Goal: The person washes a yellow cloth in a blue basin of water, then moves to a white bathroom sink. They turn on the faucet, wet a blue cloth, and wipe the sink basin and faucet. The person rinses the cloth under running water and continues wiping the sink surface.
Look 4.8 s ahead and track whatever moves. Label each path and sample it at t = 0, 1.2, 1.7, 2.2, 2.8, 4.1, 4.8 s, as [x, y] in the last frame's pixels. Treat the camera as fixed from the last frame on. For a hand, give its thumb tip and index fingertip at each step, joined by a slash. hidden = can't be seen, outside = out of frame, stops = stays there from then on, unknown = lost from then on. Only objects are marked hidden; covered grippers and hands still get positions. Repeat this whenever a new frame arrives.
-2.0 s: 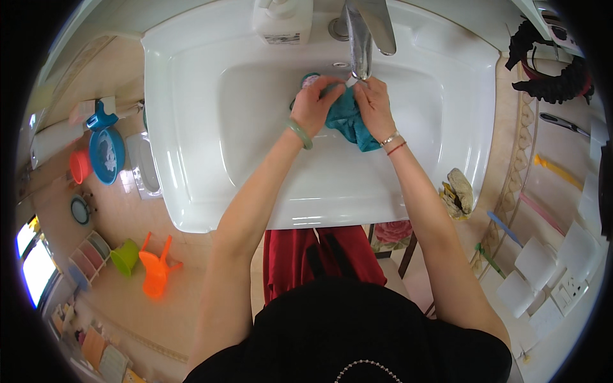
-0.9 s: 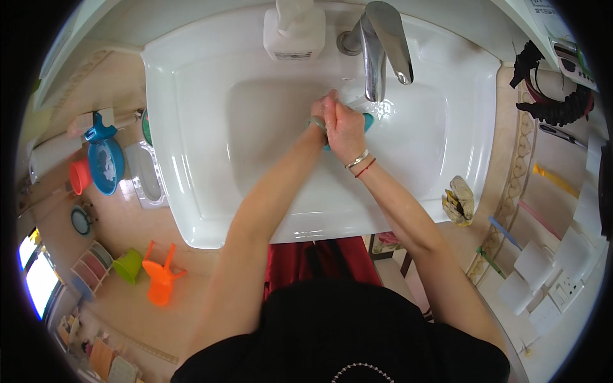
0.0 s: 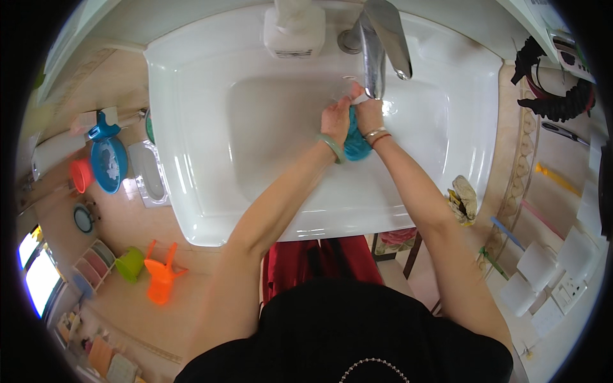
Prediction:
teal cloth: [355, 137] [340, 129] [330, 122] [318, 115] [337, 120] [340, 126] [343, 116]
left hand: [339, 102]/[336, 102] [330, 105]/[324, 106] [328, 98]/[328, 107] [325, 102]/[329, 112] [315, 132]/[312, 127] [333, 99]/[335, 110] [317, 101]/[326, 106]
right hand: [345, 91]/[346, 99] [336, 96]/[341, 107] [322, 107]/[328, 112] [326, 105]/[326, 112] [370, 129]/[372, 126] [338, 90]/[342, 105] [317, 108]/[320, 117]

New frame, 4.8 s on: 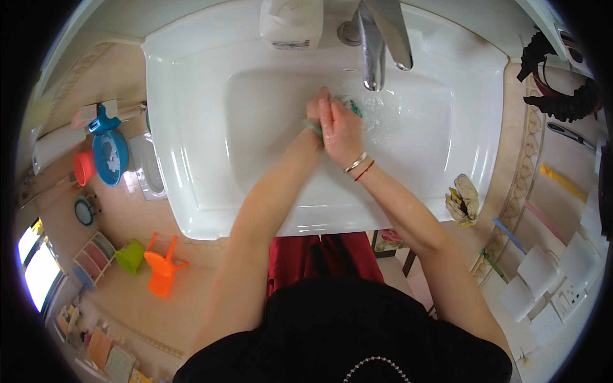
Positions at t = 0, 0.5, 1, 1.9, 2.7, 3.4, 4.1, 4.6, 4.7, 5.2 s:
teal cloth: [354, 109] [346, 111] [352, 126] [358, 126] [350, 116] [342, 140] [349, 134] [336, 141] [361, 125] [340, 142]
left hand: [328, 92]/[338, 97] [327, 88]/[329, 84] [341, 98]/[343, 110] [355, 89]/[351, 99] [341, 100]/[348, 105] [336, 95]/[341, 105] [344, 98]/[340, 102] [344, 89]/[344, 98] [349, 92]/[353, 100] [346, 85]/[347, 96]
right hand: [329, 97]/[330, 107] [361, 101]/[371, 88] [344, 97]/[349, 102] [370, 99]/[374, 104] [326, 120]/[333, 127] [344, 96]/[345, 108] [348, 89]/[351, 100] [344, 91]/[345, 102] [356, 87]/[357, 96] [345, 90]/[346, 102]

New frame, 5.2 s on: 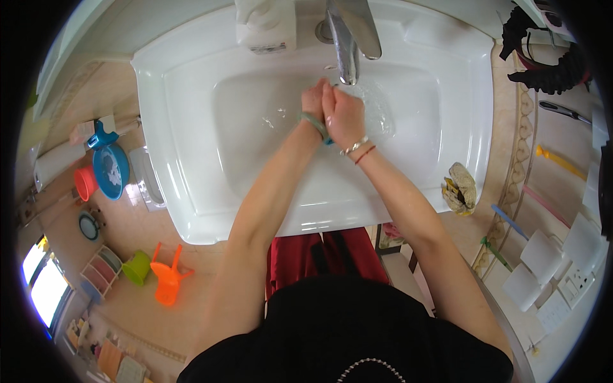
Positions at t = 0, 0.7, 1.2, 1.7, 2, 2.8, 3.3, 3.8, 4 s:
teal cloth: [329, 140] [341, 130] [333, 91] [349, 126] [350, 124] [350, 121] [341, 136] [351, 111] [354, 113]
right hand: [328, 88]/[331, 101] [334, 78]/[336, 90] [324, 98]/[329, 109] [345, 77]/[345, 88] [328, 96]/[335, 104] [348, 77]/[349, 88] [329, 87]/[334, 92] [319, 110]/[327, 114] [315, 111]/[323, 115]

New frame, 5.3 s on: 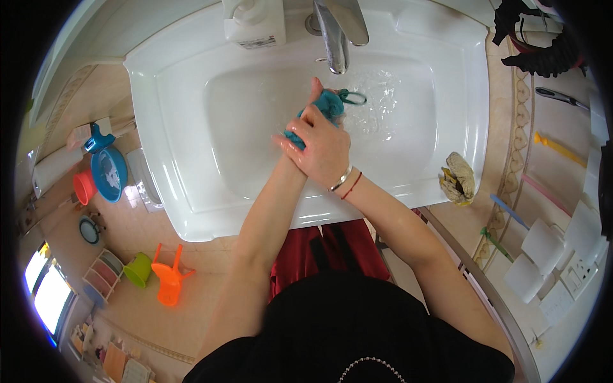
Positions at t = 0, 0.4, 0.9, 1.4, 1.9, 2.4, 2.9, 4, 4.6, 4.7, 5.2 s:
teal cloth: [321, 110] [314, 104] [324, 104] [319, 110] [328, 106] [325, 118] [317, 103] [306, 107] [317, 101] [323, 98] [316, 111]
left hand: [316, 86]/[332, 96] [311, 96]/[326, 90] [299, 96]/[295, 92] [316, 83]/[324, 81] [306, 83]/[325, 89] [307, 94]/[319, 100] [296, 91]/[299, 90] [312, 100]/[323, 94] [295, 93]/[301, 91] [304, 91]/[308, 88] [315, 89]/[329, 92]
right hand: [284, 138]/[298, 133] [302, 97]/[310, 100] [347, 92]/[353, 86] [295, 142]/[308, 130] [288, 113]/[303, 115] [323, 81]/[328, 87] [340, 102]/[343, 89] [302, 95]/[309, 100] [337, 103]/[342, 90] [331, 99]/[335, 89] [280, 140]/[291, 135]

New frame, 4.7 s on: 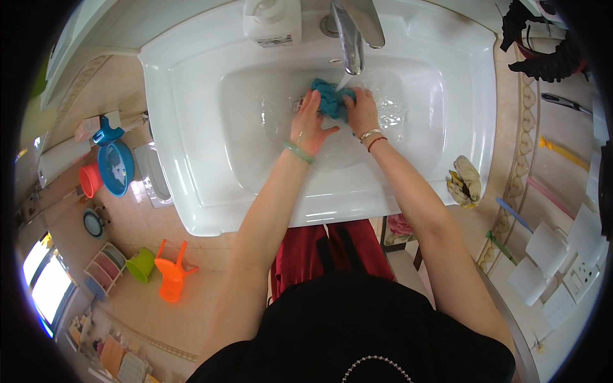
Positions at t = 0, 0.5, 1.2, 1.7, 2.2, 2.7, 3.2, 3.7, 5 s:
teal cloth: [331, 100] [325, 111] [332, 138] [323, 129] [313, 108] [313, 92] [320, 105] [324, 111] [330, 124]
left hand: [312, 92]/[316, 89] [324, 90]/[337, 93] [320, 118]/[317, 118] [324, 121]/[314, 118] [293, 99]/[290, 98] [305, 86]/[315, 87] [309, 86]/[323, 93] [301, 98]/[310, 97] [307, 101]/[318, 111]
right hand: [339, 101]/[343, 92] [290, 140]/[301, 134] [342, 123]/[345, 121] [340, 121]/[341, 121] [333, 86]/[338, 84] [313, 108]/[320, 94] [282, 127]/[296, 125] [342, 88]/[347, 90] [343, 98]/[348, 99]

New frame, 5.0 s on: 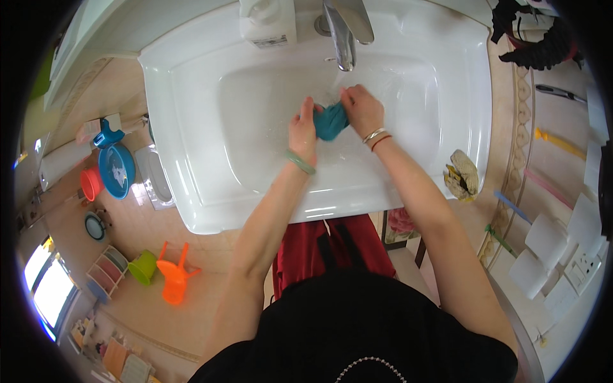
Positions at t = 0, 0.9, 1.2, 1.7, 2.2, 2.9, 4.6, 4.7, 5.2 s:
teal cloth: [329, 121] [330, 100] [335, 112] [342, 118] [346, 96] [337, 139] hidden hidden [362, 130]
left hand: [307, 98]/[318, 108] [325, 116]/[309, 95] [321, 93]/[338, 102] [325, 102]/[341, 102] [326, 81]/[351, 76] [343, 123]/[344, 125] [356, 124]/[343, 121] [355, 124]/[342, 120] [358, 119]/[367, 133]
right hand: [342, 96]/[347, 96] [350, 106]/[347, 91] [347, 129]/[344, 112] [360, 77]/[377, 37] [359, 84]/[366, 49] [340, 104]/[337, 111] [340, 87]/[330, 82] [340, 86]/[332, 81] [388, 80]/[363, 82]

